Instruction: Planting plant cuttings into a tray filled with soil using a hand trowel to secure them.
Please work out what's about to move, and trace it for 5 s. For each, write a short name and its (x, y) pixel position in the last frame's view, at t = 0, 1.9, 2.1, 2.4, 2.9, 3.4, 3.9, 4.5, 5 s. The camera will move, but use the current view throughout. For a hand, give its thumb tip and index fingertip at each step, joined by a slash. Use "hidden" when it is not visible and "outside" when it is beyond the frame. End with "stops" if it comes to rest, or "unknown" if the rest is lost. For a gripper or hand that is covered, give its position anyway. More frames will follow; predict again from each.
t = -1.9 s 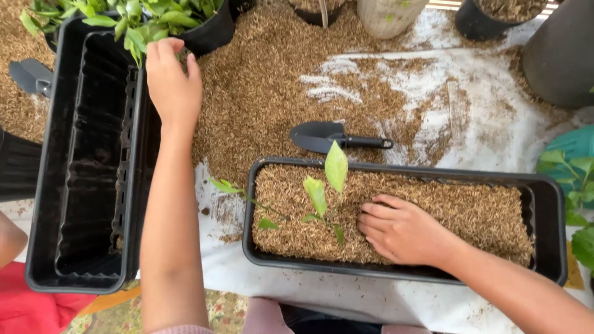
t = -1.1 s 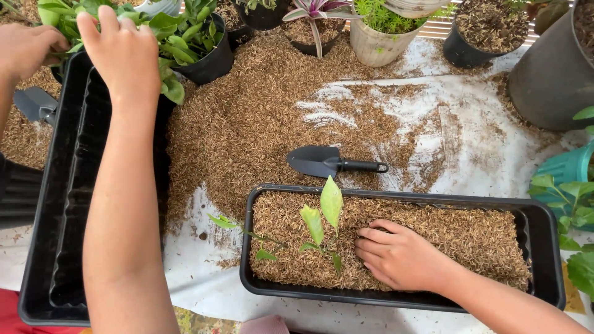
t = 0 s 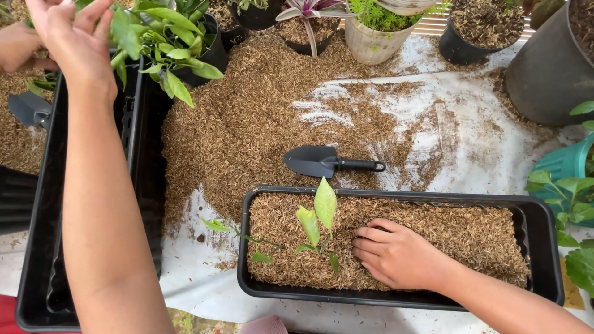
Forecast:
leafy green plant cutting: hidden hidden hidden hidden hidden (115, 55) (107, 30) (326, 160) (397, 254)
bunch of leafy cuttings: (153, 39) hidden (151, 37) (144, 54) stops
right hand: (360, 268)/(355, 254) (361, 269)/(355, 257) (360, 269)/(354, 257) (360, 269)/(355, 257) (361, 269)/(356, 256) (361, 268)/(356, 257) (361, 268)/(356, 257) (362, 267)/(355, 255) (390, 252)/(389, 226)

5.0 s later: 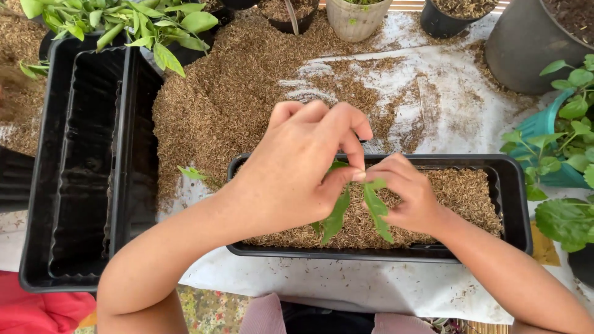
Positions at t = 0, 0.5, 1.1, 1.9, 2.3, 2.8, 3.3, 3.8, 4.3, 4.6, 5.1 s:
black hand trowel: (313, 135) (313, 135) (313, 135) (313, 135) (313, 135) (313, 135) (322, 101) (262, 114) (271, 93) (327, 100) (376, 173)
leafy green plant cutting: (359, 197) (364, 210) (343, 190) (341, 213) (337, 211) (344, 218) (346, 216) (344, 217) (343, 213) (341, 212) (348, 217)
left hand: (349, 173)/(365, 142) (351, 188)/(357, 169) (333, 225)/(326, 227) (337, 206)/(324, 222) (335, 204)/(321, 225) (337, 207)/(324, 231) (333, 207)/(323, 232) (330, 205)/(322, 232) (332, 203)/(321, 227) (334, 203)/(322, 228) (338, 210)/(327, 231)
right hand: (360, 204)/(359, 180) (350, 208)/(357, 203) (342, 198)/(339, 193) (341, 210)/(341, 209) (358, 207)/(343, 200) (351, 154)/(353, 142) (357, 105)/(350, 105) (286, 126)/(277, 119) (288, 104)/(296, 104) (343, 117)/(356, 118) (394, 190)/(411, 182)

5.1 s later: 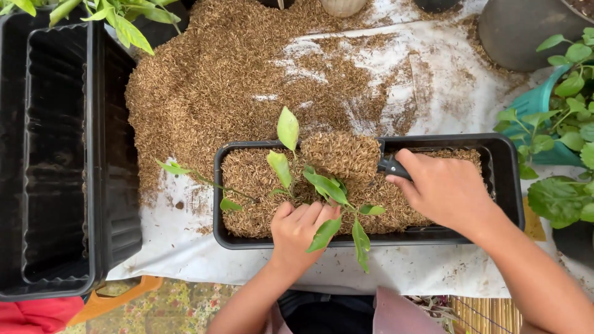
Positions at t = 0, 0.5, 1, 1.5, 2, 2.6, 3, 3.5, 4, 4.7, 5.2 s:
black hand trowel: (373, 161) (381, 171) (366, 159) (382, 179) (390, 190) (391, 185) (377, 178) (366, 170) (393, 184) (397, 193) (400, 191)
leafy green plant cutting: (345, 208) (342, 204) (335, 202) (338, 196) (341, 202) (337, 203) (332, 225) (333, 225) (334, 232) (326, 216) (324, 219)
left hand: (335, 201)/(324, 223) (333, 199)/(324, 221) (332, 199)/(324, 213) (339, 196)/(325, 206) (333, 204)/(317, 209) (326, 205)/(326, 197) (332, 204)/(332, 201) (337, 205)/(323, 205) (327, 212)/(325, 206) (336, 206)/(326, 187) (327, 208)/(330, 188)
right hand: (391, 176)/(408, 167) (422, 181)/(427, 181) (412, 178)/(408, 164) (411, 193)/(424, 190) (412, 220)/(424, 210) (423, 207)/(430, 198) (428, 190)/(414, 182) (419, 178)/(406, 171) (447, 206)/(433, 193) (432, 211)/(433, 202) (432, 210)/(435, 201)

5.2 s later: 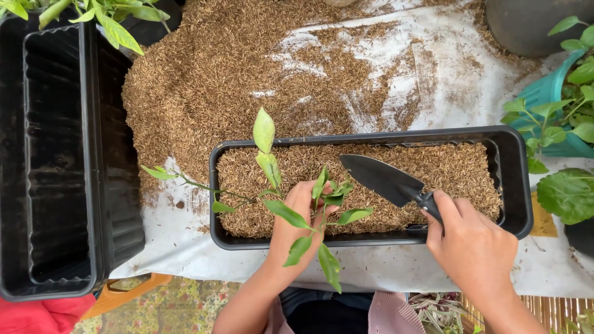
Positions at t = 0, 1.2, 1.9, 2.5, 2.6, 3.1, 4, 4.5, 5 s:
black hand trowel: (401, 188) (392, 214) (440, 186) (402, 122) (386, 96) (286, 122) (347, 107) (366, 152) (399, 195)
leafy green plant cutting: (323, 217) (330, 196) (328, 197) (336, 203) (336, 202) (341, 212) (334, 195) (332, 205) (338, 209)
left hand: (326, 206)/(329, 186) (320, 199)/(321, 202) (318, 202)/(327, 196) (320, 201)/(326, 194) (319, 204)/(327, 199) (318, 209)/(326, 209) (321, 205)/(324, 201) (327, 206)/(325, 188) (340, 221)/(322, 189)
right hand: (436, 207)/(438, 197) (441, 215)/(420, 208) (497, 200)/(483, 189) (431, 137)/(433, 122) (419, 112)/(424, 101) (311, 120)/(320, 127) (385, 117)/(376, 121) (430, 142)/(397, 131) (433, 227)/(425, 201)

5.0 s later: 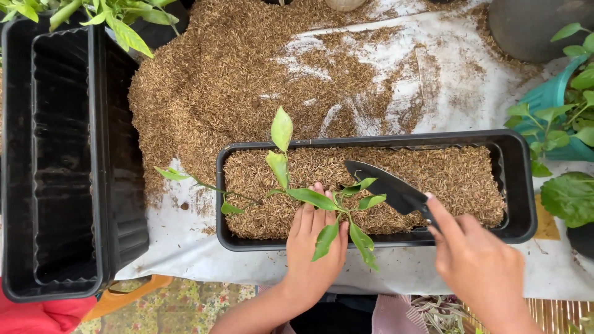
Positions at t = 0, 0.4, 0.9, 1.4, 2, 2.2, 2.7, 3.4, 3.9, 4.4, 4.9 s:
black hand trowel: (403, 197) (401, 197) (375, 47) outside (319, 33) (291, 64) (261, 80) (383, 135) (432, 215) (400, 224) (437, 227)
leafy green plant cutting: (343, 210) (343, 215) (349, 222) (349, 222) (349, 222) (349, 222) (349, 222) (345, 220) (332, 205) (331, 207) (337, 203)
left hand: (344, 222)/(327, 190) (343, 226)/(328, 195) (307, 240)/(315, 229) (299, 241)/(305, 225) (298, 238)/(305, 224) (298, 237)/(305, 223) (298, 237)/(304, 222) (338, 258)/(355, 232) (334, 236)/(357, 207) (325, 238)/(338, 213) (356, 262)/(335, 232)
right hand: (437, 228)/(429, 202) (444, 229)/(435, 195) (405, 79)/(395, 39) (341, 28)/outside (338, 52)/(335, 35) (314, 78)/(304, 63) (293, 89)/(274, 78) (430, 150)/(408, 126) (481, 225)/(452, 200) (439, 224)/(418, 218) (491, 239)/(463, 217)

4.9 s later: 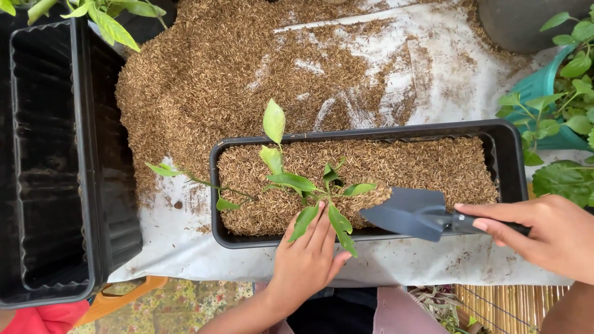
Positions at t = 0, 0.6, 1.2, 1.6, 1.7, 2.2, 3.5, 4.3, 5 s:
black hand trowel: (431, 216) (428, 188) (389, 199) (381, 195) (379, 195) (374, 169) (391, 199) (400, 224) (403, 212)
left hand: (352, 253)/(331, 224) (340, 239)/(325, 204) (355, 237)/(328, 203) (352, 232)/(329, 201) (352, 232)/(331, 206) (350, 230)/(329, 202) (345, 216)/(321, 183) (332, 229)/(325, 199) (332, 200)/(318, 213)
right hand: (484, 226)/(456, 205) (479, 223)/(458, 191) (424, 244)/(405, 213) (422, 236)/(398, 206) (417, 236)/(395, 206) (422, 185)/(394, 173) (417, 233)/(409, 208) (437, 256)/(420, 232) (437, 244)/(421, 217)

